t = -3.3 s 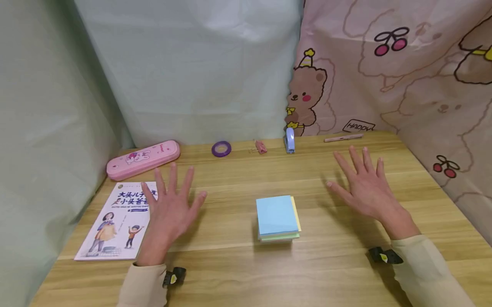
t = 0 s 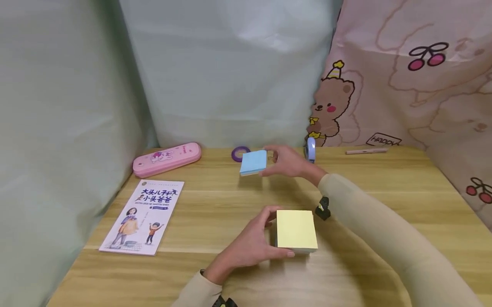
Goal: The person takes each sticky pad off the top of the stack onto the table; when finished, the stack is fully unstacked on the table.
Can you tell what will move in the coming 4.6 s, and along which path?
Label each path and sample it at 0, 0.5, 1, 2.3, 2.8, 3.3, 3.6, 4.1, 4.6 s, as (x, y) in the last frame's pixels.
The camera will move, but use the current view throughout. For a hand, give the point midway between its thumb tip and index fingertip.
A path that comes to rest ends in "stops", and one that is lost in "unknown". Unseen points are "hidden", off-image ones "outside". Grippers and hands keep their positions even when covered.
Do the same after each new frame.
blue sticky note pad: (254, 162) (243, 173) (243, 177) (238, 178) stops
right hand: (253, 162) (240, 170) (241, 179) (246, 164) (284, 177) (301, 223) (298, 228) stops

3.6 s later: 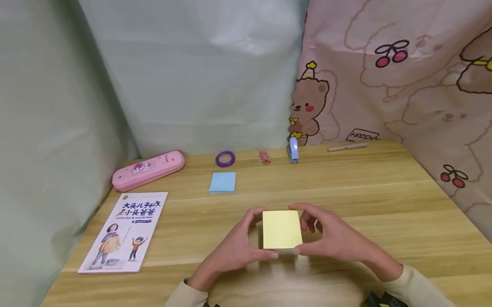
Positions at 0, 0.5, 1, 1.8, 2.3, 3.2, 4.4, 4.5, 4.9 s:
yellow sticky note pad: (282, 229) (282, 230) (283, 229) (289, 202) (283, 186) (268, 183) stops
right hand: (282, 228) (281, 233) (282, 232) (290, 205) (284, 185) (268, 181) stops

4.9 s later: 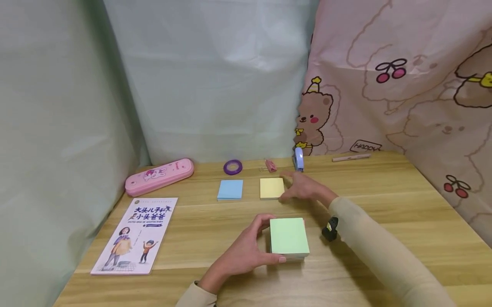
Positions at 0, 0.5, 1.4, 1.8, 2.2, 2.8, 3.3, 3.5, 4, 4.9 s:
green sticky note pad: (289, 236) (289, 236) (289, 236) (289, 236) (289, 235) (289, 234) (290, 235) (292, 234) (296, 234) (302, 233)
right hand: (273, 185) (284, 182) (295, 214) (293, 229) (290, 236) (288, 236) (289, 236) (291, 235) (296, 235) (302, 233)

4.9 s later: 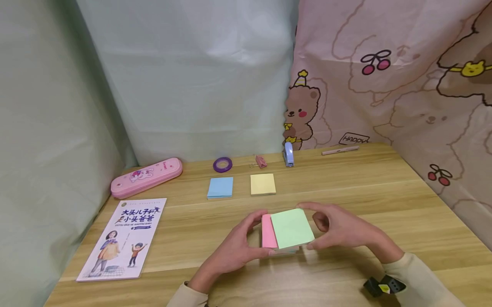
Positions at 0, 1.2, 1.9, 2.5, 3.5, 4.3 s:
green sticky note pad: (292, 229) (304, 183) (295, 182) (290, 182) stops
right hand: (292, 229) (305, 185) (294, 181) (291, 182) (295, 180) (282, 226)

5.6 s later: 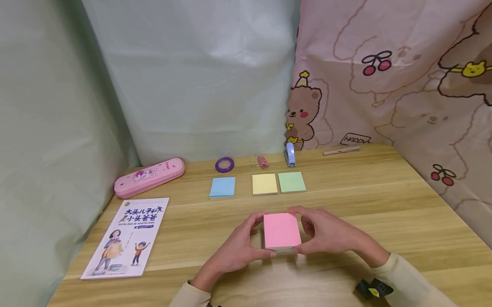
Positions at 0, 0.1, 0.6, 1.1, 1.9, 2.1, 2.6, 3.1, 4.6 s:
pink sticky note pad: (282, 230) (282, 230) (292, 213) (317, 181) (321, 178) stops
right hand: (280, 233) (280, 234) (292, 216) (316, 184) (320, 179) (320, 179) (319, 179) (315, 167) (281, 233)

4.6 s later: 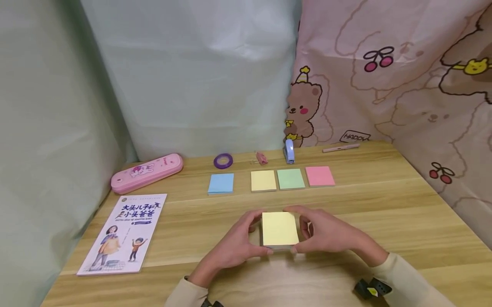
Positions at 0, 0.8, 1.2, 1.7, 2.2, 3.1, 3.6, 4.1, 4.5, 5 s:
yellow sticky note pad: (280, 229) (280, 229) (282, 228) (293, 212) (326, 197) (330, 201) stops
right hand: (279, 230) (280, 229) (281, 229) (293, 214) (324, 199) (328, 202) (328, 203) (331, 201) (319, 199) (286, 223)

